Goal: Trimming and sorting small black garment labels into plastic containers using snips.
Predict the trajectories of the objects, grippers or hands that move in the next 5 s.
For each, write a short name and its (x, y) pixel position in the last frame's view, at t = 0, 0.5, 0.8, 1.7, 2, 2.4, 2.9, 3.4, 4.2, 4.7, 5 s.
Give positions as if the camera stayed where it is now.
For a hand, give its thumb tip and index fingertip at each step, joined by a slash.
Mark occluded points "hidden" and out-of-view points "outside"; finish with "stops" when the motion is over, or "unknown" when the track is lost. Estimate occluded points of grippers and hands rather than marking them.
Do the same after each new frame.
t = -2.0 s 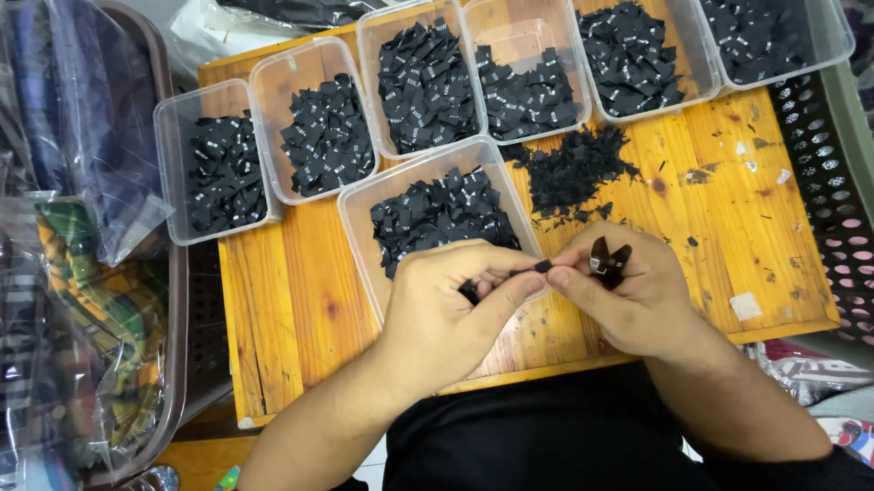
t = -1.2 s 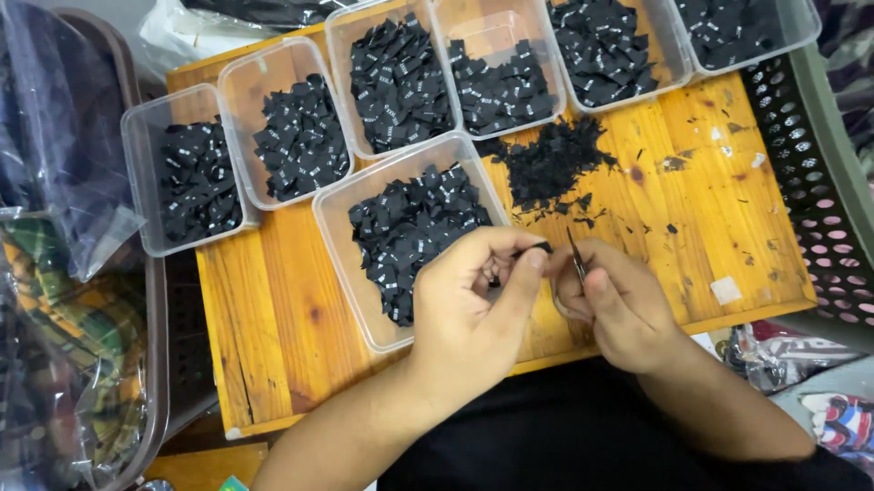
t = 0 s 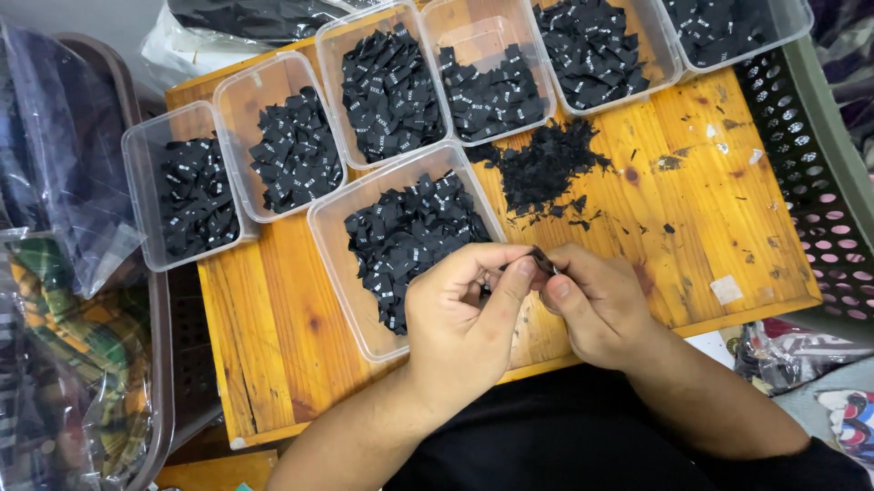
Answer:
dark metal thread snips: (546, 263) (545, 261) (546, 261) (593, 240) (601, 252) (595, 257) (572, 262) (571, 247) (584, 258) (583, 259) (547, 268)
small black garment label: (531, 255) (531, 254) (533, 252) (536, 247) (547, 259) (539, 268) (514, 269) (526, 252) (524, 268) (526, 266) (514, 263)
left hand: (527, 262)/(529, 253) (529, 262)/(530, 253) (528, 260)/(531, 253) (535, 262)/(538, 236) (541, 276)/(546, 248) (521, 268)/(521, 259) (500, 274)/(502, 280) (523, 271)/(517, 260) (515, 272)/(520, 268) (521, 276)/(524, 266) (510, 273)/(513, 261)
right hand: (552, 280)/(537, 281) (553, 277)/(540, 281) (553, 277)/(539, 279) (604, 253)/(559, 250) (559, 262)/(560, 257) (555, 270)/(550, 268) (529, 272)/(532, 234) (525, 265)/(537, 262) (543, 272)/(539, 268) (541, 267)/(540, 267) (550, 288)/(534, 270)

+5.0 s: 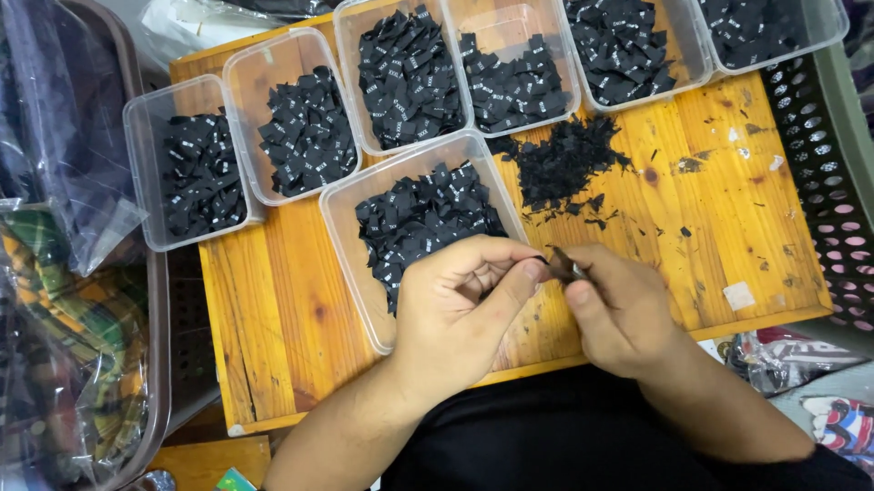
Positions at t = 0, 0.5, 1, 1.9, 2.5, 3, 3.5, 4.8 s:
dark metal thread snips: (567, 267) (563, 273) (561, 274) (559, 274) (558, 274) (588, 236) (608, 258) (622, 287)
small black garment label: (541, 261) (540, 266) (538, 268) (535, 268) (537, 268) (542, 255) (554, 262) (578, 297)
left hand: (536, 271)/(540, 259) (538, 268)/(544, 264) (540, 271)/(542, 267) (539, 270)/(542, 269) (537, 271)/(539, 274) (536, 270)/(539, 252) (546, 278)/(556, 242) (551, 312)/(559, 302)
right hand: (571, 287)/(552, 269) (560, 290)/(550, 270) (558, 291)/(550, 273) (558, 291)/(546, 270) (557, 290)/(547, 269) (599, 250)/(567, 257) (573, 265)/(567, 252) (617, 326)/(577, 298)

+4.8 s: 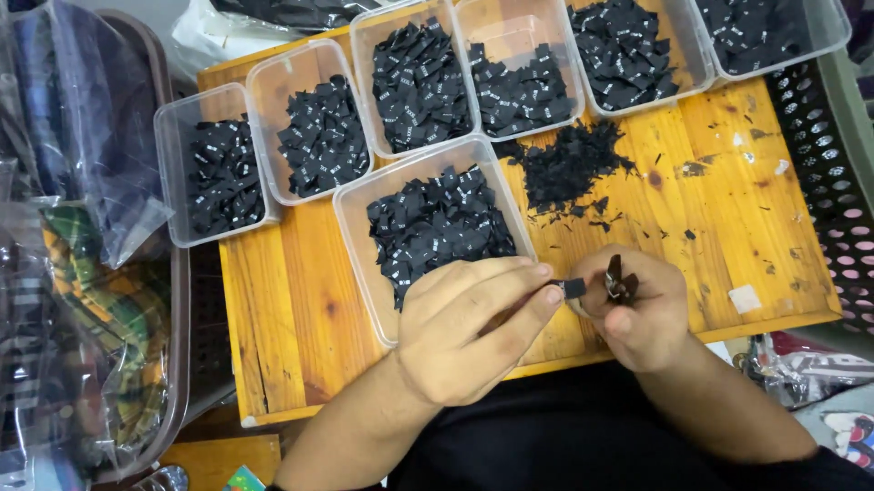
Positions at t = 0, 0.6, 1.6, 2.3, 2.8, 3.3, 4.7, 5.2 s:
dark metal thread snips: (619, 284) (630, 252) (619, 251) (616, 262) (611, 260) (616, 252) (595, 242) (581, 241)
left hand: (544, 302)/(552, 293) (441, 202)/(448, 176) (390, 390)/(339, 325) (353, 391)/(360, 354) (480, 443)/(419, 351) (420, 238)/(447, 236) (432, 273)/(454, 231) (484, 251)/(506, 244)
right hand: (611, 319)/(576, 295) (616, 271)/(582, 258) (578, 275)/(567, 257) (605, 282)/(591, 251) (602, 286)/(588, 251) (583, 256)/(579, 242) (568, 248)/(560, 235) (540, 254)/(537, 243)

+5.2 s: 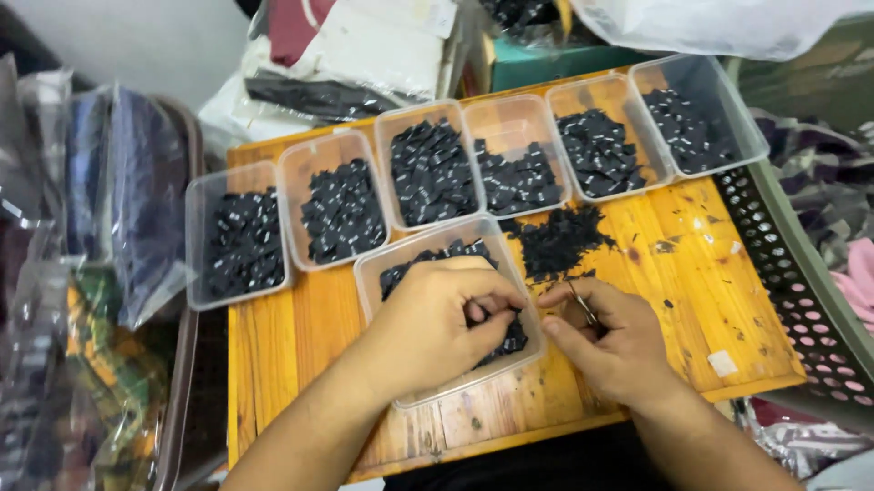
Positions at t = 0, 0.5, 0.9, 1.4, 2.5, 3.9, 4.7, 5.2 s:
dark metal thread snips: (584, 308) (608, 312) (609, 308) (587, 320) (571, 320) (576, 313) (584, 286) (614, 313)
small black garment label: hidden (566, 316) (560, 303) (558, 293) (558, 300) (561, 289) (554, 283) (567, 314)
left hand: (505, 315)/(526, 309) (570, 340)/(595, 299) (553, 316)/(558, 288) (555, 300)/(563, 291) (552, 303)/(560, 299) (558, 294)/(562, 292) (545, 286)/(557, 284) (560, 323)/(570, 301)
right hand: (549, 320)/(545, 310) (565, 318)/(566, 316) (609, 326)/(578, 304) (583, 336)/(566, 326) (564, 334)/(554, 314) (568, 318)/(557, 301) (592, 302)/(569, 290) (580, 318)/(579, 314)

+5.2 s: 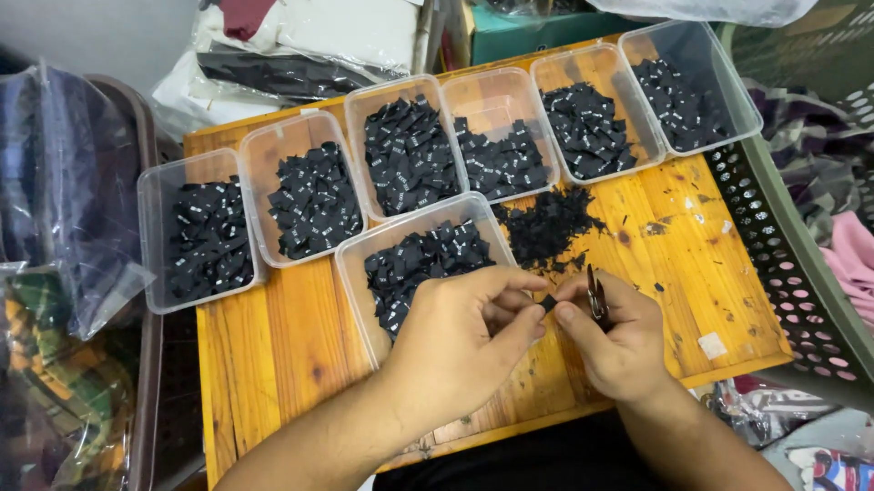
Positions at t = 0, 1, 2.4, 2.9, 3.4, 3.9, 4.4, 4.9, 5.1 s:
dark metal thread snips: (597, 299) (565, 316) (587, 292) (612, 288) (607, 304) (614, 303) (608, 318) (604, 312) (605, 307)
small black garment label: (548, 303) (552, 302) (547, 295) (565, 310) (570, 322) (558, 313) (560, 320) (563, 316) (558, 313)
left hand: (540, 315)/(550, 291) (546, 302)/(553, 307) (544, 310)/(552, 278) (562, 325)/(571, 300) (556, 325)/(569, 317) (562, 317)/(566, 311) (552, 322)/(560, 321) (562, 316)/(579, 296) (553, 317)/(566, 273)
right hand: (561, 305)/(560, 301) (564, 332)/(548, 311) (592, 304)/(556, 299) (579, 300)/(572, 302) (571, 319)/(566, 308) (569, 319)/(565, 310) (553, 342)/(563, 314) (562, 320)/(565, 323) (563, 324)/(563, 312)

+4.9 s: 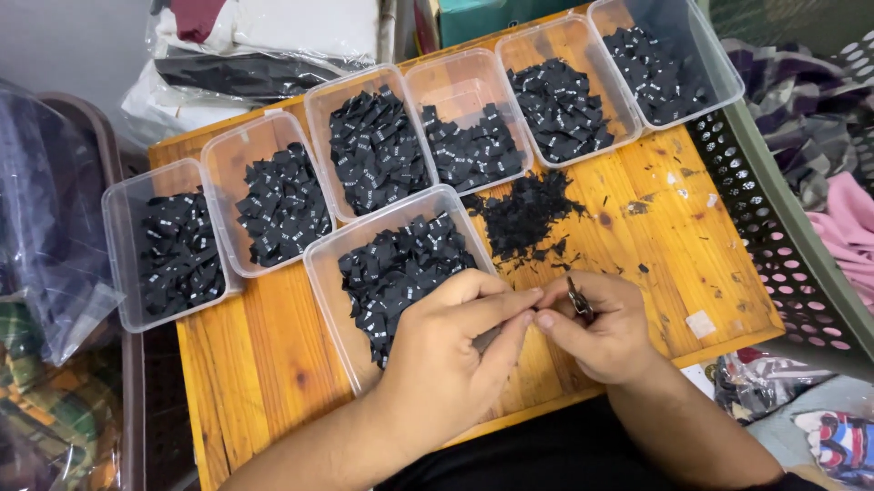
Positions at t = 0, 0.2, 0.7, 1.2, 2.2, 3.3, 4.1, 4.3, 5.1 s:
dark metal thread snips: (579, 301) (580, 295) (577, 293) (541, 301) (526, 301) (526, 298) (525, 299) (528, 294) (579, 296)
small black garment label: (534, 310) (524, 309) (530, 304) (510, 291) (515, 292) (516, 290) (514, 292) (517, 293) (525, 301)
left hand: (527, 313)/(544, 290) (520, 313)/(530, 267) (527, 313)/(528, 301) (504, 296)/(506, 301) (509, 296)/(511, 295) (508, 295)/(511, 297) (511, 300)/(513, 299) (508, 298)/(516, 296) (512, 315)/(523, 279)
right hand: (537, 312)/(540, 315) (538, 316)/(538, 304) (537, 306)/(537, 304) (546, 318)/(535, 330) (530, 318)/(525, 321) (530, 307)/(524, 318) (527, 310)/(521, 317) (533, 303)/(532, 315) (540, 299)/(535, 295)

